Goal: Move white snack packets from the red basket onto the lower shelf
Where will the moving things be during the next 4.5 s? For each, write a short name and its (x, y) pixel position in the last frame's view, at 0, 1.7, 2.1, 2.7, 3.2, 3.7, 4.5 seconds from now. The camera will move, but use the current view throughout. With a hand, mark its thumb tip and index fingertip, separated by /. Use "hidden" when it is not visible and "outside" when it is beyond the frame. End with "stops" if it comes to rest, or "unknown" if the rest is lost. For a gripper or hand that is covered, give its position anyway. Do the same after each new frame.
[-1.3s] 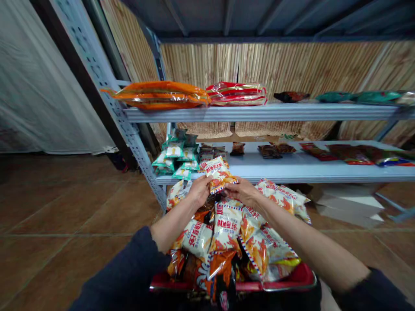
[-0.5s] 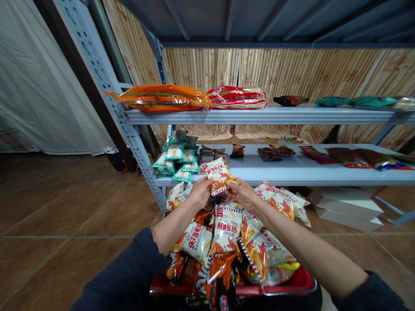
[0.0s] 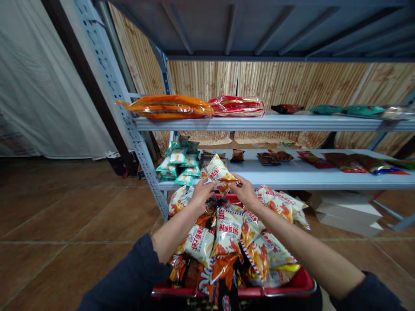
white snack packet with striped edges: (217, 172) (214, 206) (217, 197) (223, 191) (223, 189) (216, 185) (213, 182)
left hand: (216, 182)/(211, 179) (213, 208)/(215, 197) (215, 202)/(218, 191) (218, 204)/(220, 187) (214, 199)/(219, 193) (208, 193)/(211, 189) (208, 192)/(210, 187)
right hand: (230, 184)/(229, 173) (228, 187)/(225, 189) (229, 177)/(230, 181) (234, 174)/(235, 175) (233, 173)/(235, 175) (225, 182)/(225, 179) (224, 187)/(221, 181)

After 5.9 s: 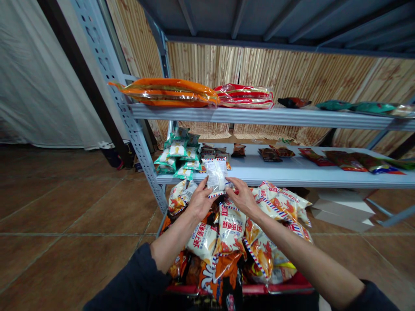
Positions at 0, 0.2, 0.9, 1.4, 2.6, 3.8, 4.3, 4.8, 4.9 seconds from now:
white snack packet with striped edges: (216, 175) (217, 173) (227, 171) (232, 180) (223, 162) stops
left hand: (215, 189)/(211, 175) (216, 189)/(211, 174) (218, 183)/(224, 177) (227, 188)/(227, 186) (221, 170)/(221, 168) stops
right hand: (228, 188)/(225, 178) (229, 187)/(226, 178) (225, 183)/(226, 178) (235, 183)/(234, 180) (225, 169)/(228, 162) unknown

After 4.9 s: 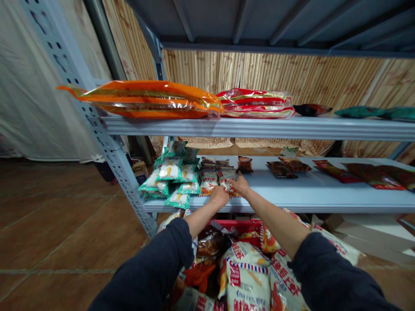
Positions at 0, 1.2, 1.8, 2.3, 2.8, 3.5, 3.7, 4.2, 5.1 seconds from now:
white snack packet with striped edges: (174, 219) hidden (179, 228) (213, 213) (211, 214) (219, 223) (221, 212) (227, 219) (232, 220)
right hand: (228, 180)/(234, 175) (209, 245)/(203, 235) (185, 247)/(180, 238) (218, 219)/(217, 216) (234, 235)/(233, 224) (238, 247)/(235, 222) (238, 250)/(237, 229) (243, 272)/(240, 254) (246, 209)/(245, 205)

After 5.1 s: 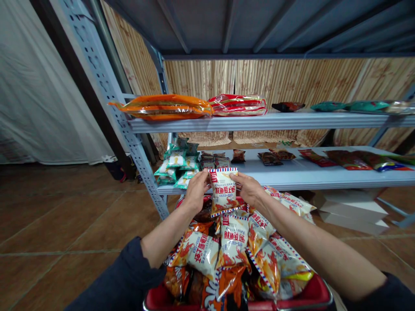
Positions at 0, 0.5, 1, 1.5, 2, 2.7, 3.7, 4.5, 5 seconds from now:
white snack packet with striped edges: (224, 190) (225, 188) (227, 188) (227, 186) (224, 185) (224, 184) (220, 179) stops
left hand: (209, 171)/(211, 174) (218, 185)/(218, 180) (218, 189)/(220, 185) (220, 194)/(219, 187) (216, 190)/(215, 185) (215, 192)/(213, 191) (212, 188)/(210, 189) (214, 186)/(212, 188) (215, 187)/(212, 189)

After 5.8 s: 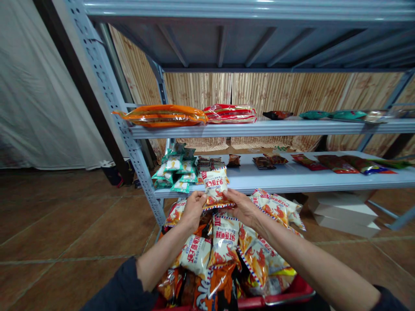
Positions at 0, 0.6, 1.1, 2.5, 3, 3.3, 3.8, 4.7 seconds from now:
white snack packet with striped edges: (216, 187) (219, 184) (216, 179) (216, 192) (214, 192) (215, 191) (204, 187) (198, 187)
left hand: (208, 195)/(205, 197) (208, 194)/(204, 192) (216, 187)/(211, 179) (212, 197)/(214, 187) (212, 198)/(214, 187) (212, 198)/(214, 186) (200, 191)/(201, 185) (200, 191)/(199, 184)
right hand: (224, 193)/(223, 191) (225, 190)/(225, 185) (218, 193)/(223, 180) (224, 173)/(225, 177) (218, 177)/(217, 177) (218, 173)/(218, 177) (218, 177)/(217, 170) (213, 195)/(207, 189)

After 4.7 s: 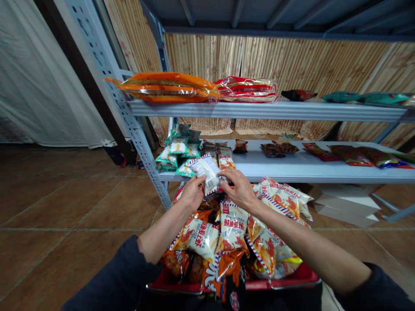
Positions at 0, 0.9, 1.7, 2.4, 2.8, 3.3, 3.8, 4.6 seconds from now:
white snack packet with striped edges: (207, 173) (227, 171) (226, 179) (222, 166) (226, 161) (226, 161) (225, 157) (224, 155)
left hand: (208, 177)/(207, 170) (219, 178)/(220, 175) (223, 185)/(222, 184) (222, 173)/(221, 171) (225, 160)/(224, 160) (229, 168)/(227, 165) unknown
right hand: (223, 182)/(217, 176) (233, 176)/(234, 175) (229, 177)/(228, 179) (224, 170)/(224, 168) (229, 168)/(229, 165) (229, 170)/(229, 167) (225, 167)/(227, 165) (226, 165)/(229, 162)

